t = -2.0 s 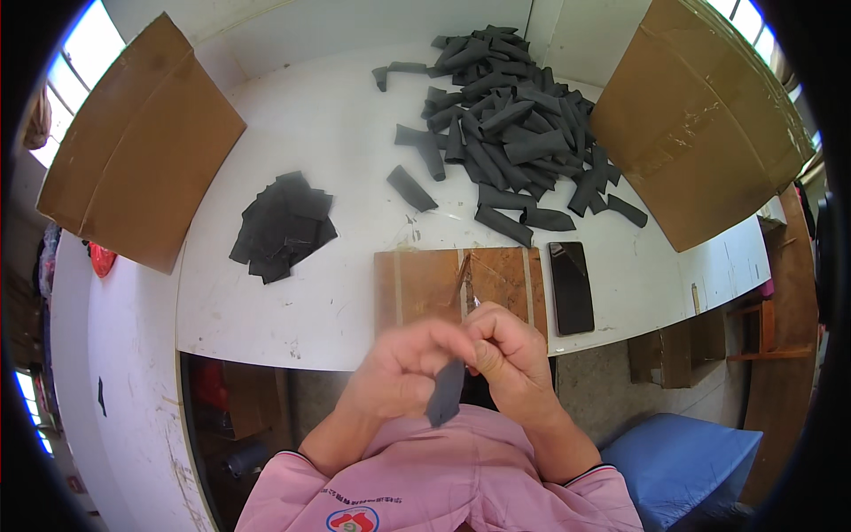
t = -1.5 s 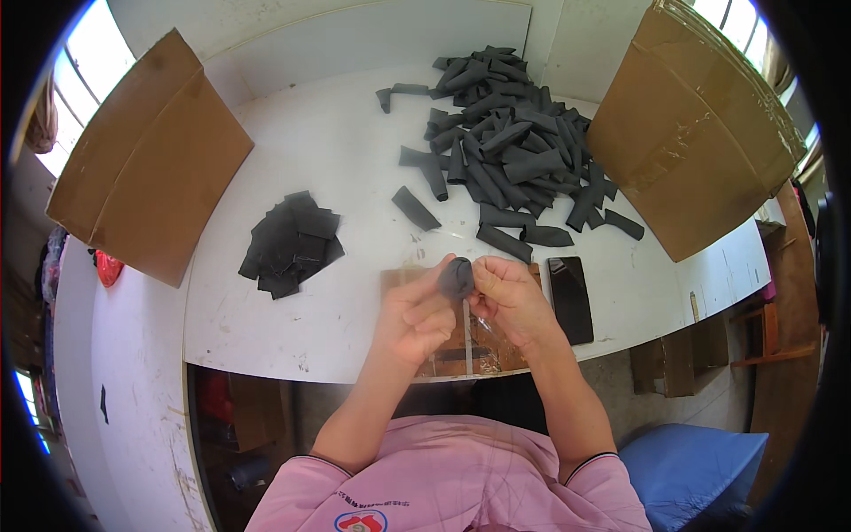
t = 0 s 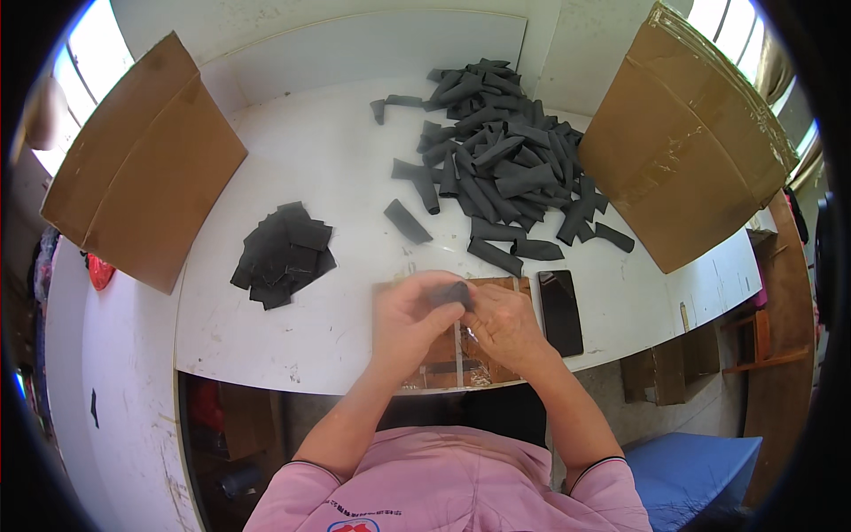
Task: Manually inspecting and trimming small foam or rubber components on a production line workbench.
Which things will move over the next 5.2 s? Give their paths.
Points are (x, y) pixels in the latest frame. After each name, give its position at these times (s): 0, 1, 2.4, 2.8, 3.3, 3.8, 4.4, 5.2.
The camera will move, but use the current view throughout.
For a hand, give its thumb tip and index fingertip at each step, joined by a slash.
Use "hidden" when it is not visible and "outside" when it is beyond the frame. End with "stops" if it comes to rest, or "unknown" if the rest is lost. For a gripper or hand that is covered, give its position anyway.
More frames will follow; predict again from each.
dark gray fabric sleeve: (451, 295) (448, 302) (467, 279) (466, 275) (461, 255) (177, 347) (88, 454) (112, 470)
left hand: (454, 302)/(455, 289) (457, 308)/(465, 302) (459, 279)/(469, 259) (454, 273)/(462, 287) (453, 275)/(449, 289) (178, 354)/(181, 339) (104, 454)/(86, 444) (108, 453)/(88, 439)
right hand: (454, 316)/(466, 307) (452, 317)/(451, 311) (468, 306)/(477, 312) (468, 295)/(485, 305) (460, 283)/(472, 277) (422, 349)/(428, 333) (442, 345)/(437, 331) (435, 338)/(444, 328)

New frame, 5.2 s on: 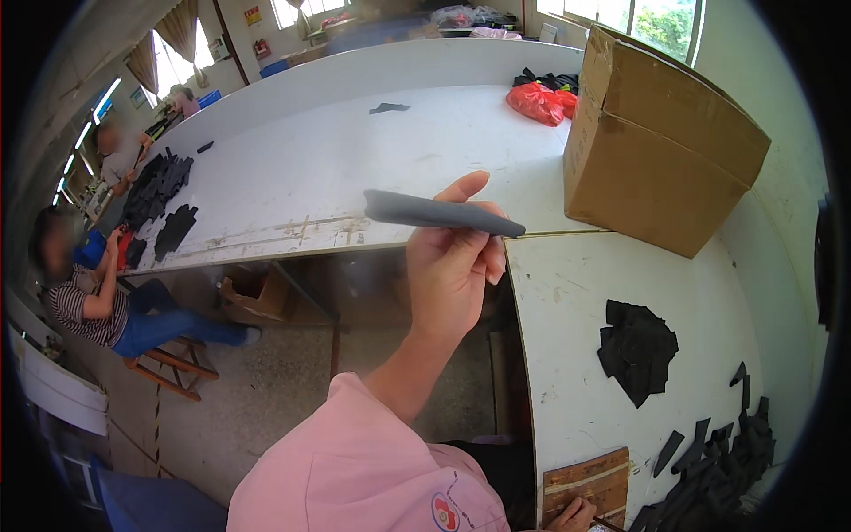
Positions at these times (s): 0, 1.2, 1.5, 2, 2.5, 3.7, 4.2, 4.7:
dark gray fabric sleeve: (443, 214) (584, 383) (587, 395) (588, 394) (418, 176) hidden hidden hidden
dark gray fabric sleeve: hidden hidden hidden hidden hidden hidden (640, 372) (618, 435)
left hand: (479, 220)/(475, 173) (573, 385)/(571, 383) (570, 398)/(570, 395) (572, 390)/(572, 389) (446, 200)/(464, 189) (660, 403)/(676, 374) (642, 374)/(643, 368) (599, 426)/(603, 422)

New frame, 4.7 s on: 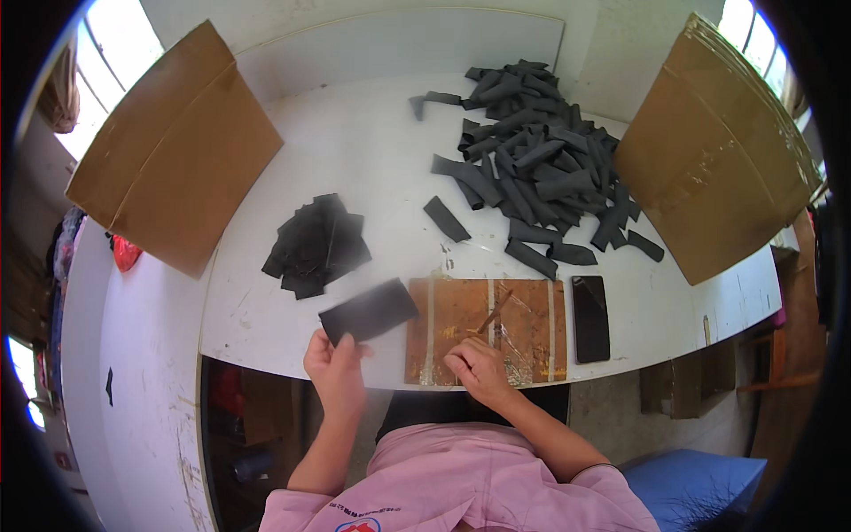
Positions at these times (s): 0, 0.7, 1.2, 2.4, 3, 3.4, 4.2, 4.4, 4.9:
dark gray fabric sleeve: (368, 311) (495, 386) (506, 414) (478, 367) (470, 350) (472, 359) (494, 405) (497, 389) (492, 311)
left hand: (347, 336)/(343, 331) (488, 414)/(493, 397) (488, 380)/(491, 377) (462, 381)/(459, 378) (470, 379)/(464, 364) (454, 365)/(452, 347) (482, 425)/(504, 390) (489, 389)/(496, 376) (463, 302)/(483, 290)
right hand: (449, 362)/(451, 357) (504, 369)/(502, 364) (501, 400)/(504, 395) (488, 393)/(498, 376) (486, 373)/(489, 366) (477, 375)/(476, 380) (501, 397)/(501, 397) (503, 384)/(509, 381) (520, 291)/(518, 306)

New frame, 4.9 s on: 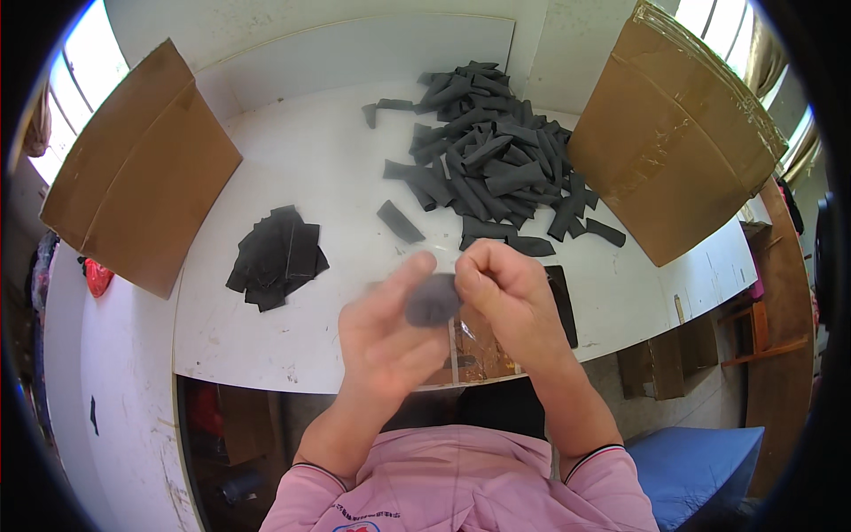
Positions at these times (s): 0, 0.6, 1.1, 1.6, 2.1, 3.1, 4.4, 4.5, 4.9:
dark gray fabric sleeve: (433, 301) (456, 306) (454, 303) (443, 299) (446, 294) (464, 305) (493, 279) (557, 266) (755, 177)
left hand: (402, 293)/(419, 280) (439, 307)/(443, 281) (433, 296)/(434, 272) (424, 305)/(425, 296) (458, 301)/(461, 291) (461, 299)/(468, 285) (424, 293)/(428, 285) (400, 300)/(403, 294) (366, 307)/(367, 303)
right hand: (462, 280)/(462, 295) (446, 287)/(447, 302) (444, 338)/(461, 291) (442, 317)/(457, 307) (448, 311)/(447, 301) (447, 316)/(449, 315) (464, 304)/(473, 293) (513, 276)/(513, 267) (735, 180)/(712, 207)

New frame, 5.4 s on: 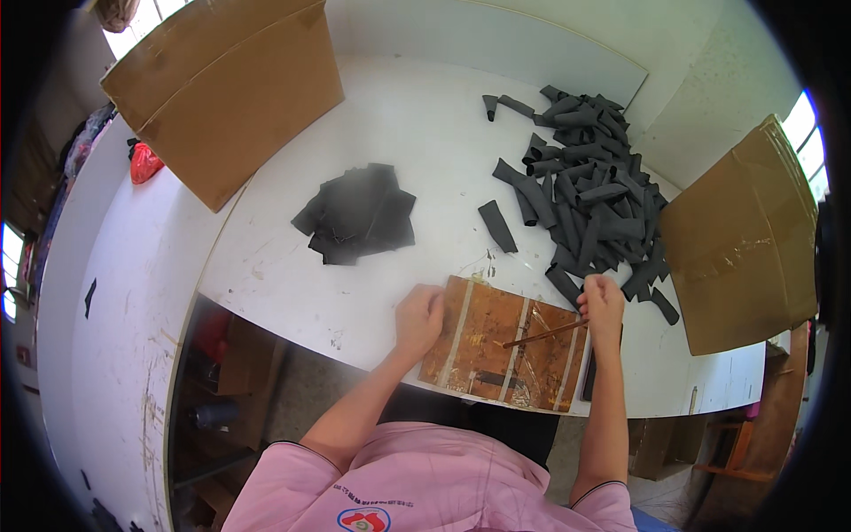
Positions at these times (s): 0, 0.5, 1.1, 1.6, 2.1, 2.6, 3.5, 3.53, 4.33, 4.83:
dark gray fabric sleeve: (653, 276) (541, 249) stops
dark gray fabric sleeve: (391, 219) (391, 219) (391, 219) (391, 219) (391, 219) (391, 219) (389, 214) (390, 215) (487, 356) (520, 379)
left hand: (438, 297)/(439, 295) (440, 295)/(441, 291) (436, 275)/(436, 273) (436, 268)/(436, 267) (434, 266)/(434, 265) (434, 269)/(434, 267) (386, 224)/(379, 221) (386, 224)/(380, 223) (456, 349)/(462, 348) (493, 368)/(491, 356)
right hand: (589, 278)/(588, 283) (545, 314)/(549, 310) (542, 313)/(545, 311) (539, 313)/(543, 312) (537, 313)/(539, 313) (538, 314)/(540, 315) (543, 314)/(546, 313) (543, 314)/(546, 314) (520, 369)/(517, 362) (512, 376)/(521, 378)

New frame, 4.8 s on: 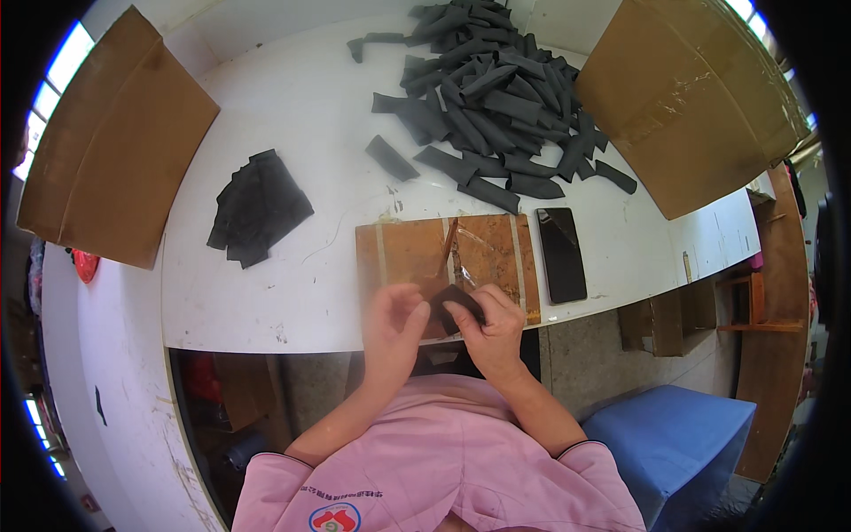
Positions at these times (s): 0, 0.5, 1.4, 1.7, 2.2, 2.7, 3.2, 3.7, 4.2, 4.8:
dark gray fabric sleeve: (456, 307) (453, 305) (444, 288) (421, 298) (418, 306) (434, 309) (440, 229) (448, 252) (444, 240) (463, 236)
left hand: (424, 305)/(420, 294) (437, 314)/(436, 315) (412, 304)/(409, 301) (409, 309)/(407, 289) (403, 317)/(402, 294) (424, 305)/(429, 292) (407, 222)/(445, 197) (434, 254)/(446, 227) (429, 271)/(441, 223) (438, 240)/(442, 230)
right hand: (452, 306)/(463, 305) (467, 313)/(466, 305) (430, 316)/(440, 316) (429, 303)/(433, 298) (422, 303)/(421, 316) (445, 303)/(451, 299) (463, 216)/(466, 240) (449, 233)/(451, 254) (462, 247)/(464, 242) (446, 260)/(462, 234)

